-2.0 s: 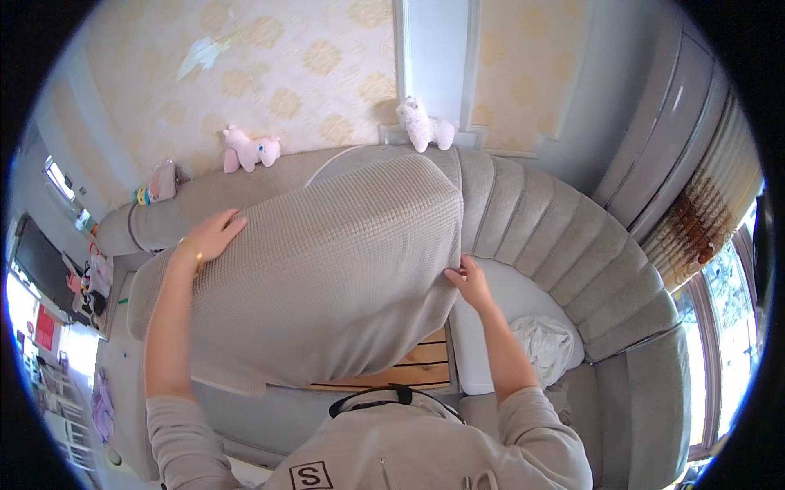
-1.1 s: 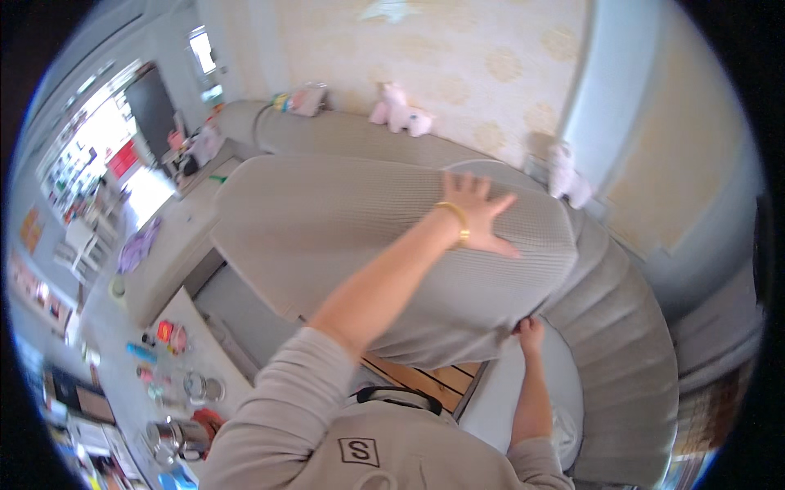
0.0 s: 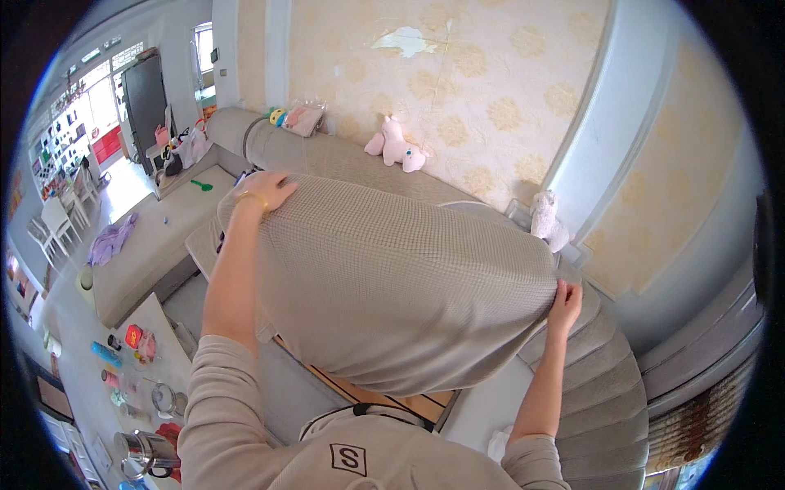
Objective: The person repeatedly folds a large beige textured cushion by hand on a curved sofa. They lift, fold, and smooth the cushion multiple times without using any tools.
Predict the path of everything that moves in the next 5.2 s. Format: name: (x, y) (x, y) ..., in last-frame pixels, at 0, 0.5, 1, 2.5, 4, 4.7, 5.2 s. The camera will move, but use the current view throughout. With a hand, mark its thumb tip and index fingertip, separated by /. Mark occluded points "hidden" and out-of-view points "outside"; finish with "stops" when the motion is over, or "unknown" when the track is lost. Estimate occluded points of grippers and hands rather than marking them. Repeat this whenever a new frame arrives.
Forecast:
large beige cushion with textured cover: (395, 279) (373, 276) (365, 271) (354, 260) (407, 272) (426, 281) (418, 283)
right hand: (562, 282)/(562, 292) (481, 269)/(486, 257) (494, 257)/(500, 252) (404, 236)/(399, 229) (509, 258)/(514, 257) (548, 291)/(551, 286) (556, 295)/(558, 296)

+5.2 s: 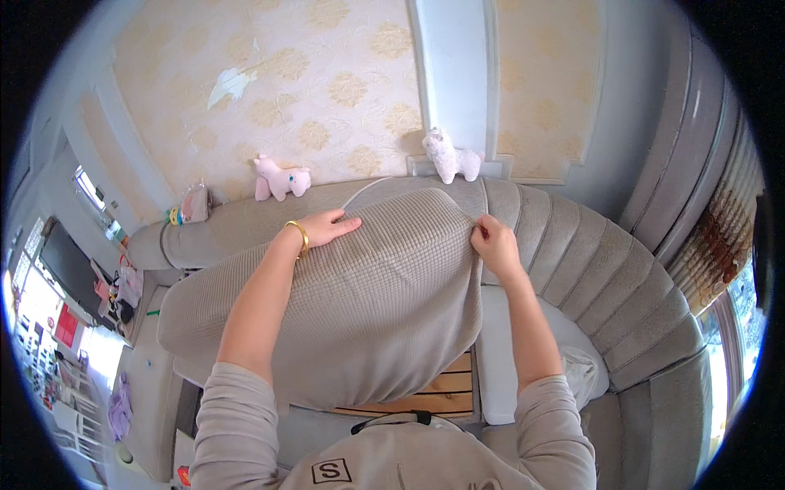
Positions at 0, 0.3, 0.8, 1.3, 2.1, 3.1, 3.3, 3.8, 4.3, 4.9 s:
large beige cushion with textured cover: (337, 304) (340, 307) (343, 305) (344, 310) (346, 309) (357, 299) (356, 298) (342, 309) (260, 298) (296, 359)
left hand: (362, 220)/(346, 218) (367, 225)/(365, 214) (424, 201)/(426, 196) (430, 212)/(433, 202) (436, 202)/(431, 199) (350, 234)/(334, 222) (340, 234)/(321, 229) (352, 244)/(322, 248) (194, 230)/(196, 241) (202, 352)/(214, 357)
right hand: (477, 228)/(480, 228) (484, 230)/(483, 234) (463, 214)/(466, 221) (482, 217)/(485, 213) (478, 220)/(469, 228) (452, 318)/(456, 304) (454, 313)/(453, 311) (474, 307)/(460, 301) (417, 275)/(406, 282) (281, 356)/(299, 367)

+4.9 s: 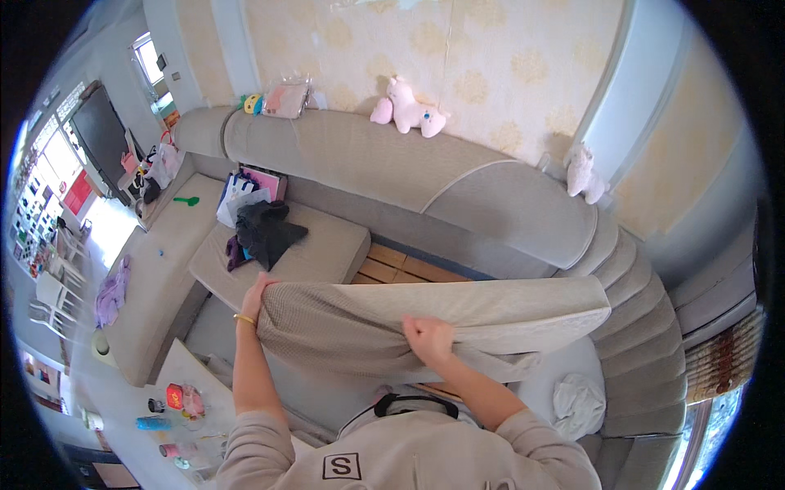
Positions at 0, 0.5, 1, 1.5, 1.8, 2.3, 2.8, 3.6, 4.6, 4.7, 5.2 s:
large beige cushion with textured cover: (411, 325) (402, 344) (400, 343) (397, 328) (425, 340) (457, 337) (489, 335) (503, 333) (521, 333) (526, 332) (530, 333)
left hand: (274, 277)/(285, 286) (311, 305)/(321, 293) (314, 298)/(313, 289) (316, 281)/(316, 277) (313, 290)/(312, 286) (303, 288)/(306, 282) (515, 322)/(510, 304) (531, 322)/(519, 317) (572, 308)/(567, 306) (576, 315)/(568, 311) (580, 305)/(573, 310)
right hand: (406, 321)/(418, 336) (383, 332)/(404, 340) (413, 334)/(417, 339) (413, 312)/(420, 314) (464, 359)/(471, 365) (581, 351)/(590, 353) (580, 319)/(588, 322) (592, 337)/(597, 328) (597, 337)/(595, 331) (600, 332)/(599, 328) (595, 319)/(587, 316)

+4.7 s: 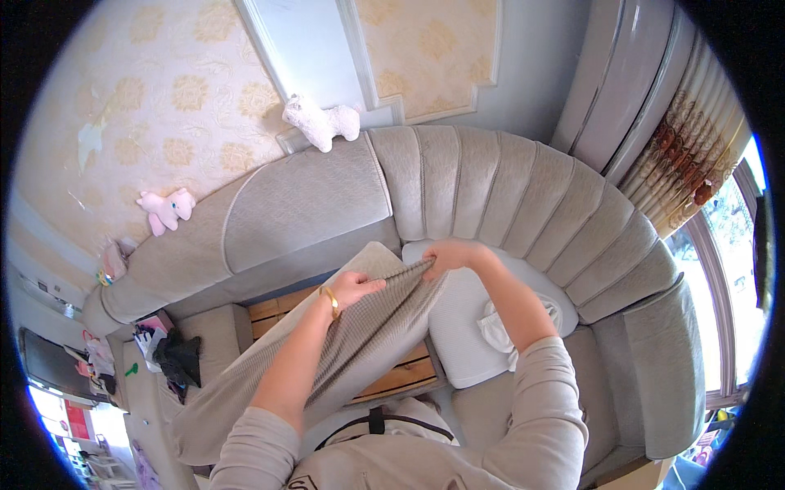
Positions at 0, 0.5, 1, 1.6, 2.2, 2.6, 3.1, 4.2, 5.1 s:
large beige cushion with textured cover: (313, 353) (317, 351) (315, 348) (321, 343) (323, 339) (325, 337) (326, 333) (327, 338) (331, 338)
left hand: (376, 286)/(372, 284) (367, 278)/(374, 282) (367, 278)/(357, 271) (368, 260)/(355, 262) (378, 278)/(372, 273) (402, 302)/(393, 293) (395, 319)/(394, 318) (398, 311)/(393, 306) (401, 320)/(399, 317)
right hand: (426, 282)/(427, 274) (409, 271)/(403, 272) (404, 260)/(402, 259) (399, 246)/(396, 247) (422, 294)/(414, 281) (420, 295)/(422, 288) (429, 313)/(436, 310) (426, 319)/(427, 307) (437, 313)/(439, 310)

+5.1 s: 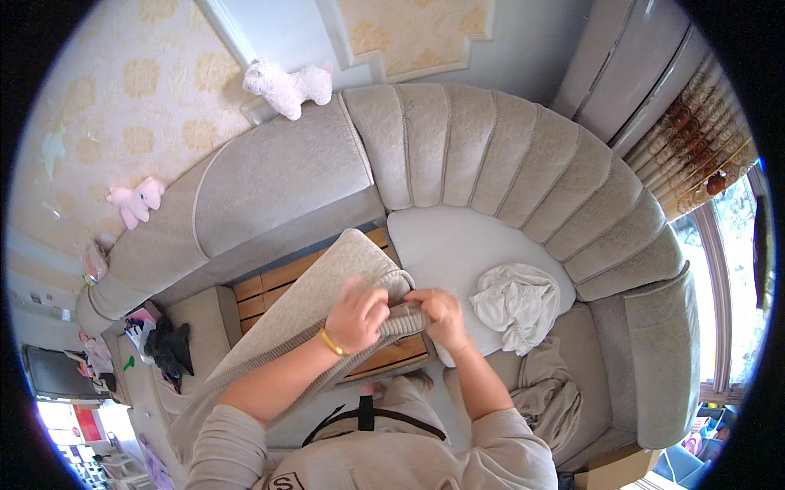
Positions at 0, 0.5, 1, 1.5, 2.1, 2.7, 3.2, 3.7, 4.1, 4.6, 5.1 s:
large beige cushion with textured cover: (304, 341) (303, 340) (303, 342) (297, 343) (307, 360) (316, 357) (304, 343) (308, 354) (303, 354) (301, 348) (307, 360)
left hand: (381, 316)/(379, 313) (370, 290)/(369, 269) (364, 255)/(355, 243) (360, 252)/(346, 243) (350, 257)/(352, 262) (348, 275)/(345, 285) (319, 256)/(306, 262) (312, 257)/(305, 262) (291, 271)/(295, 275) (290, 261)/(292, 262) (290, 266)/(295, 265)
right hand: (422, 306)/(425, 303) (417, 271)/(405, 260) (390, 256)/(383, 245) (384, 250)/(373, 243) (352, 252)/(356, 256) (375, 248)/(383, 258) (395, 255)/(396, 261) (347, 333)/(361, 335) (330, 343)/(346, 347) (322, 348)/(330, 352) (313, 364)/(318, 371)

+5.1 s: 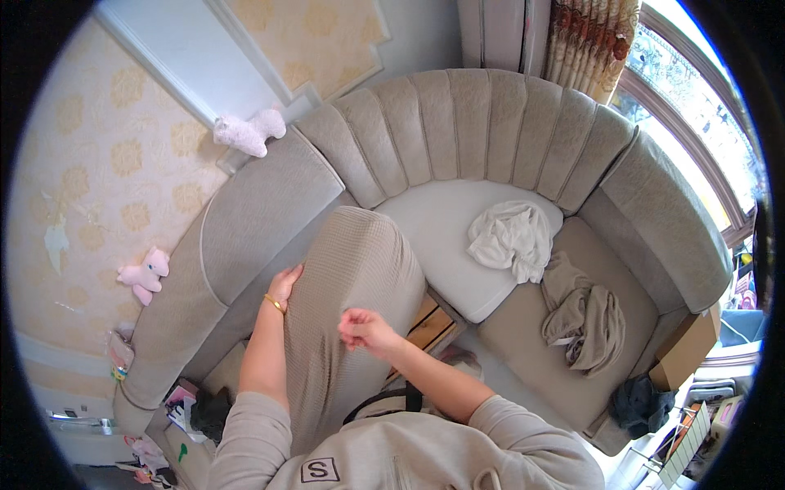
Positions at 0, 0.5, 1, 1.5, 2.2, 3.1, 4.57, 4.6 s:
large beige cushion with textured cover: (337, 337) (338, 332) (314, 351) (298, 360) (313, 359) (330, 368) (311, 395) (309, 393)
left hand: (298, 265)/(303, 267) (308, 269)/(313, 272) (302, 296)/(304, 302) (259, 298)/(262, 301) (283, 301)/(278, 303) (296, 314)/(300, 314) (296, 321)/(297, 332) (290, 335)/(292, 343)
right hand: (340, 322)/(347, 328) (323, 308)/(323, 300) (365, 234)/(359, 217) (375, 235)/(368, 220) (362, 249)/(355, 238) (329, 300)/(330, 291) (304, 315)/(314, 306) (302, 314)/(312, 304)

